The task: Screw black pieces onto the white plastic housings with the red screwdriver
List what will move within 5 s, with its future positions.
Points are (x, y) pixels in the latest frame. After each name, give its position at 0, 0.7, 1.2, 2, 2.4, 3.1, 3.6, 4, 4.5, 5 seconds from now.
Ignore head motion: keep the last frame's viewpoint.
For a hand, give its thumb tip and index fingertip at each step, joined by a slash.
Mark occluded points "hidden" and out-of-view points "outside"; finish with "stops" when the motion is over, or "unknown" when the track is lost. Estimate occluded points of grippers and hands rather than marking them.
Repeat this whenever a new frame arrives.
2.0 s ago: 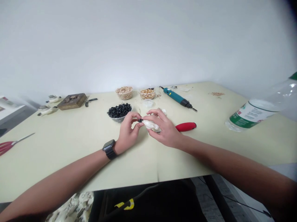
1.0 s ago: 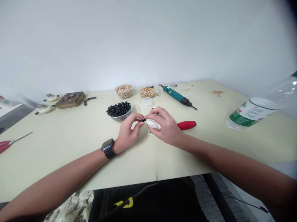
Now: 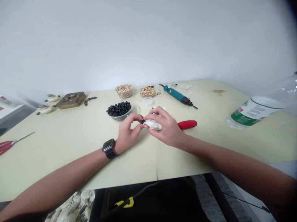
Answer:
white plastic housing with black piece: (152, 125) (152, 124) (151, 124) (151, 125) (150, 125) (150, 124) (150, 125) (144, 121) (142, 124) (140, 130)
red screwdriver: (182, 125) (182, 125) (182, 125) (182, 125) (182, 125) (182, 125) (182, 125) (182, 125) (177, 121) (170, 116)
left hand: (147, 124)/(142, 121) (146, 123)/(142, 120) (147, 124)/(140, 120) (147, 123)/(140, 120) (146, 122)/(140, 120) (147, 122)/(139, 119) (146, 121)/(140, 120) (140, 118)/(134, 117) (139, 119)/(136, 117) (139, 126)/(137, 121)
right hand: (150, 125)/(144, 121) (149, 125)/(144, 120) (148, 126)/(143, 120) (147, 125)/(143, 120) (146, 127)/(142, 120) (146, 127)/(143, 120) (145, 129)/(141, 120) (172, 125)/(174, 121) (183, 128)/(181, 126) (173, 120)/(170, 116)

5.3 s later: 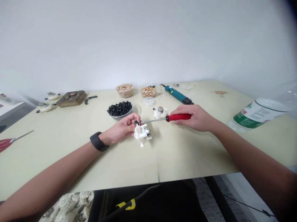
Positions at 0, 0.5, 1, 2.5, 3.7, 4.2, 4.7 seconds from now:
white plastic housing with black piece: (142, 132) (141, 132) (141, 132) (140, 139) stops
red screwdriver: (172, 118) (171, 118) (171, 119) (173, 124) stops
left hand: (139, 126)/(138, 123) (138, 126)/(138, 123) (138, 126)/(138, 123) (139, 131)/(140, 128) stops
right hand: (173, 122)/(170, 118) (173, 123)/(169, 119) (172, 123)/(169, 119) (176, 129)/(174, 126) (175, 128)/(174, 131) (175, 134)/(178, 126) (174, 132)/(175, 125)

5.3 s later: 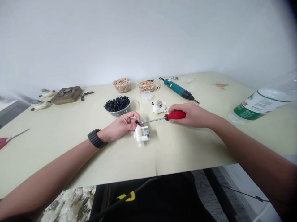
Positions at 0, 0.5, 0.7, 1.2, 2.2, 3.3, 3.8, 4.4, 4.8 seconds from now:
white plastic housing with black piece: (141, 134) (139, 131) (139, 130) (139, 132) (137, 132) (150, 133) (153, 128) (150, 124) (136, 122)
red screwdriver: (170, 116) (168, 113) (169, 110) (170, 110) (169, 114) (163, 115) (161, 114) (157, 116) (166, 109)
left hand: (141, 125)/(138, 122) (138, 122)/(136, 118) (139, 123)/(136, 119) (139, 124)/(137, 120) (137, 122)/(135, 119) (149, 123)/(144, 121) (149, 121)/(143, 119) (158, 128)/(155, 119) (140, 117)/(139, 114)
right hand: (172, 121)/(170, 116) (171, 114)/(168, 113) (173, 109)/(171, 108) (174, 109)/(172, 106) (172, 118)/(170, 115) (161, 135)/(159, 123) (158, 134)/(157, 122) (154, 130)/(155, 122) (163, 116)/(163, 112)

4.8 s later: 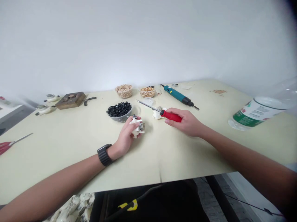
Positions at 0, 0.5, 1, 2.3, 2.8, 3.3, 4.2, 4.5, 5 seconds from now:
red screwdriver: (166, 115) (164, 120) (164, 121) (164, 123) (163, 122) (164, 121) (164, 125) (163, 121) (163, 125)
left hand: (141, 122)/(140, 120) (135, 124)/(136, 121) (135, 127)/(137, 122) (136, 128)/(135, 126) stops
right hand: (163, 122)/(163, 118) (164, 126)/(162, 123) (165, 125)/(164, 120) (164, 125)/(162, 125) (163, 124)/(164, 125) (164, 122)/(164, 123) (163, 127)/(164, 128) (164, 125)/(163, 122) (162, 131)/(165, 127)

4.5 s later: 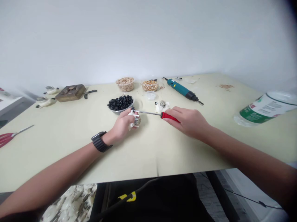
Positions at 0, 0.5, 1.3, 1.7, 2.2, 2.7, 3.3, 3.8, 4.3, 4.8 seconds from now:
right hand: (166, 119)/(166, 117) (164, 126)/(167, 122) (166, 122)/(168, 118) (165, 120)/(165, 122) (167, 119)/(166, 117) (165, 125)/(169, 123) (165, 122)/(164, 123) (168, 119)/(165, 117) (167, 121)/(164, 119) (168, 122)/(170, 119)

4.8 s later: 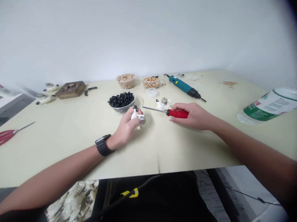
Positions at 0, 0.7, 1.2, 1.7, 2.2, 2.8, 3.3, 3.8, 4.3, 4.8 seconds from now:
red screwdriver: (172, 113) (171, 113) (170, 113) (170, 114) (168, 115) (168, 115) (168, 117) (168, 114) (169, 117) (169, 119)
right hand: (170, 119)/(172, 117) (170, 117)/(169, 114) (170, 118)/(168, 114) (170, 118)/(167, 114) (169, 118)/(168, 114) (169, 119)/(167, 116) (168, 121)/(168, 121) (170, 117)/(167, 115) (169, 120)/(170, 120) (168, 123)/(172, 126)

